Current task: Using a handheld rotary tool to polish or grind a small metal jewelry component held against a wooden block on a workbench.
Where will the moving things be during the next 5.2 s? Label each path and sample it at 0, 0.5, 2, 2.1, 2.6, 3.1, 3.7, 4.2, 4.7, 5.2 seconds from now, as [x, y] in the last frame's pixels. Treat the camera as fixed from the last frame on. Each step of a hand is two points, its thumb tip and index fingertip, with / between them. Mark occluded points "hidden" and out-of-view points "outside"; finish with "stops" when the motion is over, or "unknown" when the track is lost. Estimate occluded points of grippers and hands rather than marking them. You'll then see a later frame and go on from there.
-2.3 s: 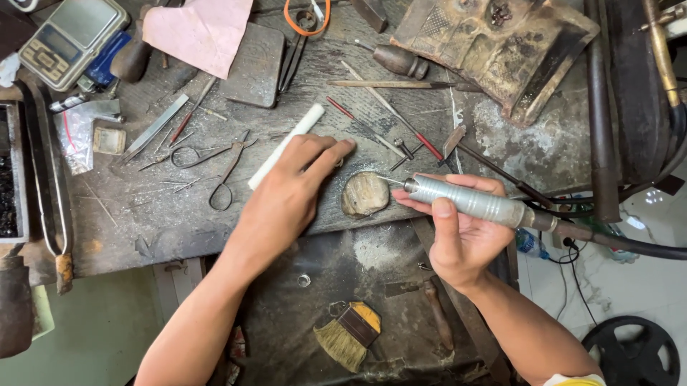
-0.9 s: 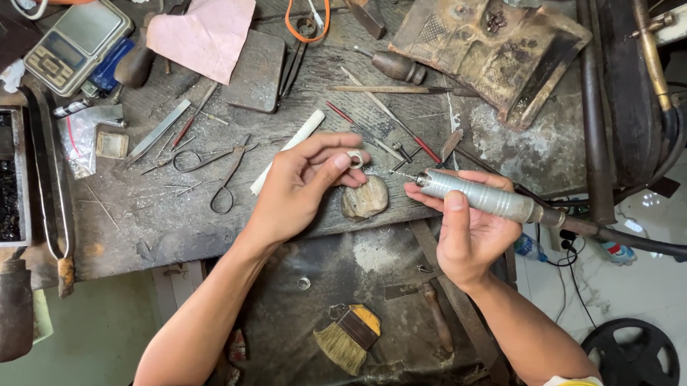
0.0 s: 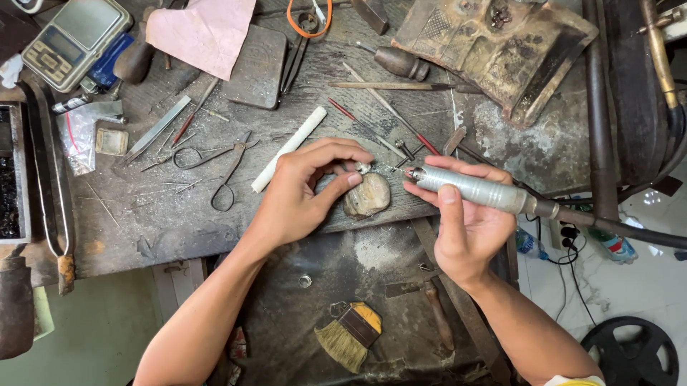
silver rotary tool handpiece: [478, 191] [467, 189] [456, 201] [456, 202] [457, 202] [453, 202] stops
left hand: [360, 174]/[371, 160] [362, 180]/[362, 177] [360, 180]/[349, 186] [361, 180]/[348, 186] [361, 180]/[348, 186] [360, 178]/[348, 186] [361, 181]/[358, 185] stops
right hand: [445, 186]/[462, 168] [434, 190]/[441, 172] [419, 198]/[435, 180] [418, 198]/[434, 180] [418, 200]/[436, 181] [406, 198]/[425, 181] [405, 195]/[424, 178] [401, 191]/[421, 178] [412, 192]/[428, 176] [402, 195]/[422, 179]

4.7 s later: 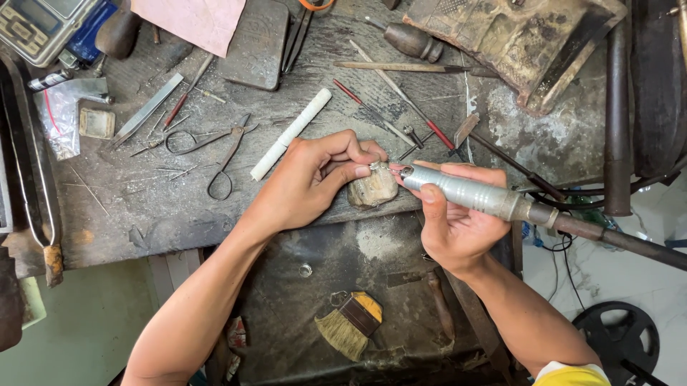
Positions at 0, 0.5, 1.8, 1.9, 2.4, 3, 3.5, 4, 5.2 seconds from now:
silver rotary tool handpiece: [467, 193] [464, 196] [466, 195] [466, 194] [466, 193] [485, 192] [471, 198] stops
right hand: [424, 181]/[441, 165] [413, 185]/[434, 168] [410, 185]/[435, 165] [410, 185]/[436, 166] [407, 183]/[430, 164] [447, 186]/[466, 167] [431, 193]/[446, 173] [426, 192]/[441, 171] [427, 195]/[447, 175]

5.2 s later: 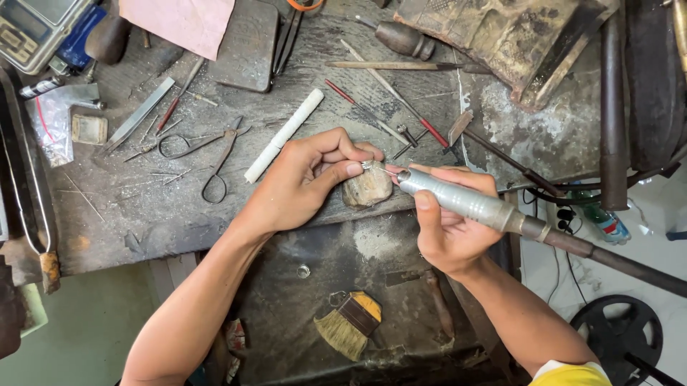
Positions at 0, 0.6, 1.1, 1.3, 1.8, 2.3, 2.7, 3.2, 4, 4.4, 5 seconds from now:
right hand: [420, 194]/[440, 173] [420, 196]/[438, 172] [415, 190]/[434, 168] [402, 188]/[425, 168] [397, 184]/[420, 163] [418, 191]/[442, 172] [412, 190]/[435, 172] [406, 189]/[433, 172] [402, 187]/[425, 166] [404, 187]/[425, 165] [409, 189]/[432, 168]

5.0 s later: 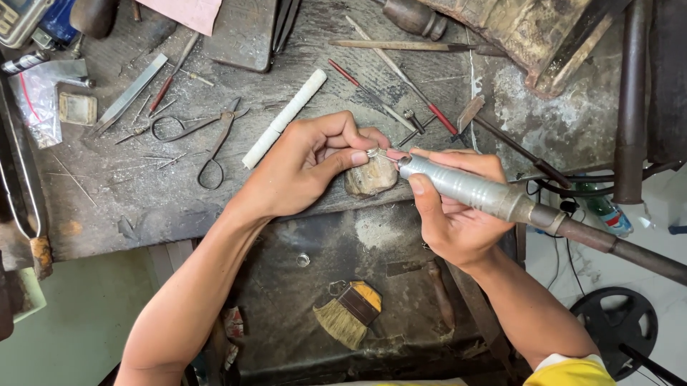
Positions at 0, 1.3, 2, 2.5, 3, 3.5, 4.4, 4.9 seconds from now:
silver rotary tool handpiece: [468, 189] [475, 188] [493, 179] [473, 102] [445, 91] [431, 80] [487, 134] [482, 135]
small silver ring: [372, 153] [373, 153] [370, 145] [362, 139] [360, 146] [358, 152] [363, 142] [359, 146]
left hand: [367, 153]/[359, 159] [368, 150]/[359, 160] [370, 139]/[376, 131] [355, 125]/[364, 134] [356, 131]/[367, 135] [358, 133]/[369, 144] [360, 147]/[360, 118] [366, 164]/[353, 120]
right hand: [416, 178]/[441, 156] [423, 180]/[446, 159] [439, 174]/[460, 150] [428, 104]/[432, 81] [397, 95]/[401, 73] [383, 86]/[388, 64] [450, 131]/[454, 111] [447, 134]/[450, 114]

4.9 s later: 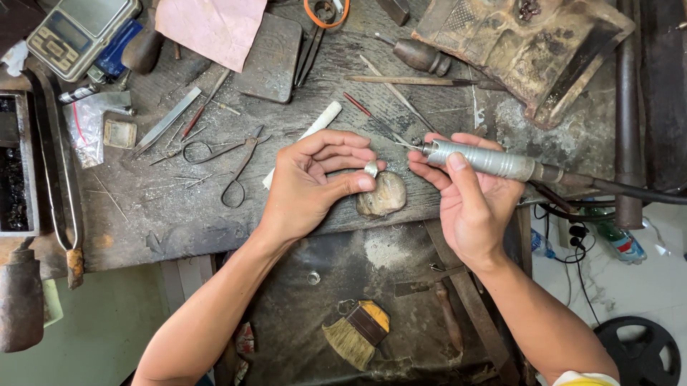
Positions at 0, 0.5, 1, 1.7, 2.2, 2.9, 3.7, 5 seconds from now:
silver rotary tool handpiece: [484, 161] [479, 163] [476, 163] [422, 108] [409, 105] [441, 111] [497, 178] [494, 181]
small silver ring: [370, 169] [365, 171] [366, 168] [364, 171] [355, 167] [359, 172] [374, 174] [389, 173]
left hand: [376, 186]/[365, 145] [376, 184]/[358, 165] [372, 180]/[360, 157] [375, 188]/[361, 153] [371, 181]/[355, 150] [377, 190]/[361, 156] [386, 193]/[380, 159] [382, 184]/[390, 171]
right hand: [452, 160]/[455, 141] [446, 163]/[447, 145] [441, 163]/[443, 145] [375, 116]/[380, 102] [366, 117]/[371, 101] [394, 111]/[401, 91] [460, 173]/[471, 154] [464, 178]/[478, 159]

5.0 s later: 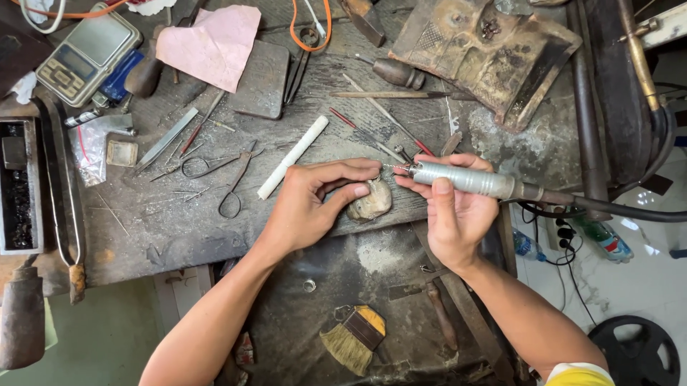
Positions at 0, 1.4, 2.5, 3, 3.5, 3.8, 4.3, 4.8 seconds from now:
silver rotary tool handpiece: [470, 180] [463, 191] [461, 191] [460, 191] [461, 186] [458, 187] [460, 188] [516, 116]
left hand: [369, 187]/[376, 176] [371, 183]/[371, 181] [370, 183]/[366, 185] [371, 183]/[368, 184] [371, 181]/[367, 184] [374, 179]/[368, 182] [371, 180]/[367, 184] [367, 178]/[353, 183]
right hand: [443, 179]/[455, 161] [425, 185]/[436, 171] [423, 183]/[437, 170] [414, 181]/[430, 169] [414, 179]/[426, 166] [412, 180]/[426, 167] [419, 180]/[434, 167] [500, 117]/[486, 111]

